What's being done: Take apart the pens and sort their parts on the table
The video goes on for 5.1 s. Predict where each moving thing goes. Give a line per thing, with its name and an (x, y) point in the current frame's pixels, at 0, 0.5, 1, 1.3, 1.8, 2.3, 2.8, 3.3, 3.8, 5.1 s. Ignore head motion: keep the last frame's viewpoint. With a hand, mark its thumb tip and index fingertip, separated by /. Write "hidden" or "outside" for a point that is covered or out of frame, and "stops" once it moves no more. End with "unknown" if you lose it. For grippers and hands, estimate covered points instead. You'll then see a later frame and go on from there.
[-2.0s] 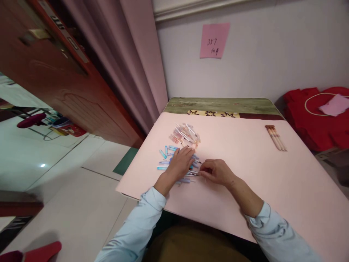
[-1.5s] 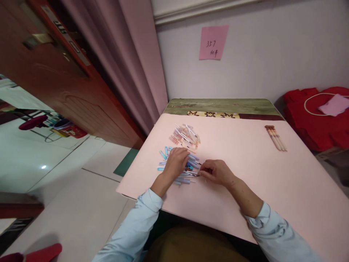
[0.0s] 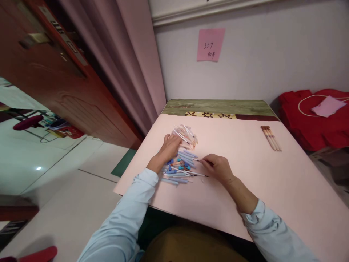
pale pink pen barrel: hidden (197, 159) (208, 151) (207, 151) (205, 150) (205, 151) (204, 150) (201, 155) (201, 154) (208, 150)
left hand: (177, 146)/(182, 146) (194, 159)/(198, 158) (197, 157)/(198, 158) (175, 142)/(178, 142) (178, 145)/(179, 147) (185, 149)/(190, 150) (177, 145)/(179, 142) (173, 159)/(175, 160) (174, 159)/(176, 160) (200, 158)/(200, 162)
right hand: (202, 160)/(202, 163) (201, 160)/(200, 159) (210, 152)/(210, 151) (210, 153)/(209, 152) (209, 153)/(208, 153) (208, 154)/(208, 153) (208, 154)/(207, 153) (204, 158)/(202, 158) (204, 158)/(202, 157) (210, 152)/(208, 151)

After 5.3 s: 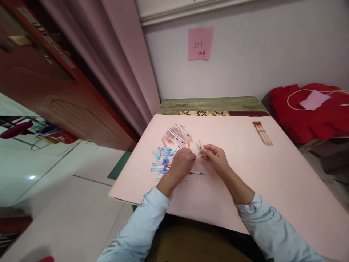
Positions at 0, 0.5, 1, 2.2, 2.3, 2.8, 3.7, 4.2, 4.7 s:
pale pink pen barrel: (201, 148) (201, 148) (197, 151) (192, 154) (192, 153) (209, 144) (208, 148) stops
short peach pen top section: hidden hidden hidden hidden hidden hidden (173, 163) (187, 156) (194, 156)
left hand: (194, 162)/(194, 164) (194, 167)/(195, 168) (181, 151)/(183, 154) (165, 140)/(177, 129) (157, 139)/(171, 132) (140, 149)/(142, 149) (169, 163)/(170, 165) (187, 161)/(186, 160) (191, 162)/(186, 157)
right hand: (203, 150)/(202, 149) (203, 151)/(201, 150) (203, 152)/(200, 152) (195, 161)/(193, 158) (196, 159)/(195, 156) (216, 148)/(214, 147) (210, 149)/(209, 146) (193, 160)/(191, 158) (194, 159)/(193, 161)

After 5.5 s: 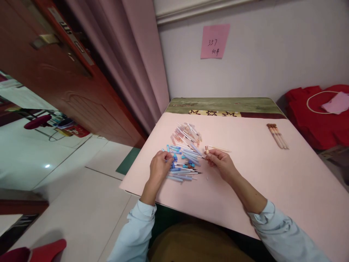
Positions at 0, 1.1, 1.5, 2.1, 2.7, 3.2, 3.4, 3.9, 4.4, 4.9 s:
left hand: (171, 159)/(171, 159) (177, 153)/(178, 154) (180, 156)/(183, 156) (192, 149)/(190, 149) (201, 147)/(198, 147) (203, 150)/(200, 150) (203, 150)/(201, 149) (195, 148)/(193, 147) (174, 160)/(176, 160) (182, 161)/(185, 162)

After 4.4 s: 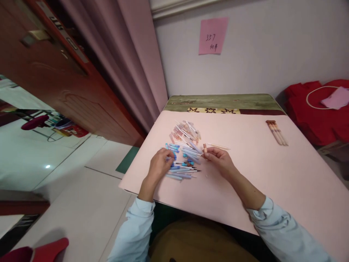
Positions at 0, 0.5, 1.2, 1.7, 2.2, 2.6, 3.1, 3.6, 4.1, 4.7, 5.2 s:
left hand: (172, 159)/(174, 159) (181, 159)/(183, 160) (181, 182)/(181, 184) (181, 183)/(183, 187) (177, 157)/(178, 158) (182, 156)/(183, 157) (180, 162)/(182, 163) (187, 170)/(188, 174) (189, 169)/(189, 173) (189, 169)/(190, 172) (190, 155)/(188, 155)

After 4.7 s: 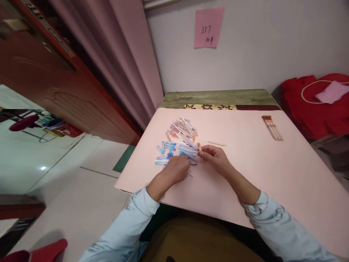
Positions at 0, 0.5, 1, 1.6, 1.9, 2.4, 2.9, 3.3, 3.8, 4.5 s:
left hand: (186, 167)/(187, 170) (186, 153)/(185, 153) (191, 144)/(188, 145) (191, 148)/(190, 147) (189, 148)/(191, 147) (190, 148)/(194, 146) (186, 144)/(186, 139) (193, 148)/(197, 143) (190, 139)/(192, 136) (180, 139)/(186, 137)

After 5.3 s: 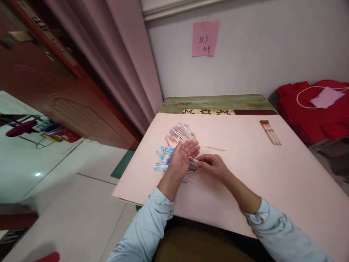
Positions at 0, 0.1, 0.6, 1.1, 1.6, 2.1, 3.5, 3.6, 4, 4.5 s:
pale pink pen barrel: (215, 148) (215, 148) (215, 148) (214, 145) (212, 142) (213, 138) (212, 145) (211, 145) (207, 146) (204, 145)
short peach pen top section: (195, 160) (195, 160) (199, 156) (186, 152) (192, 148) (198, 138) (194, 140) (194, 140) (194, 139) (190, 139)
left hand: (182, 141)/(192, 142) (182, 141)/(193, 142) (196, 148)/(198, 146) (187, 146)/(187, 145) (192, 146)/(191, 148) (197, 137)/(197, 139) stops
right hand: (197, 164)/(195, 163) (197, 164)/(194, 164) (200, 161)/(195, 159) (216, 145)/(215, 144) (218, 146)/(218, 146) (221, 140)/(220, 140) (210, 148)/(213, 146) (210, 148)/(213, 147) (211, 146)/(211, 154) (207, 149)/(209, 149)

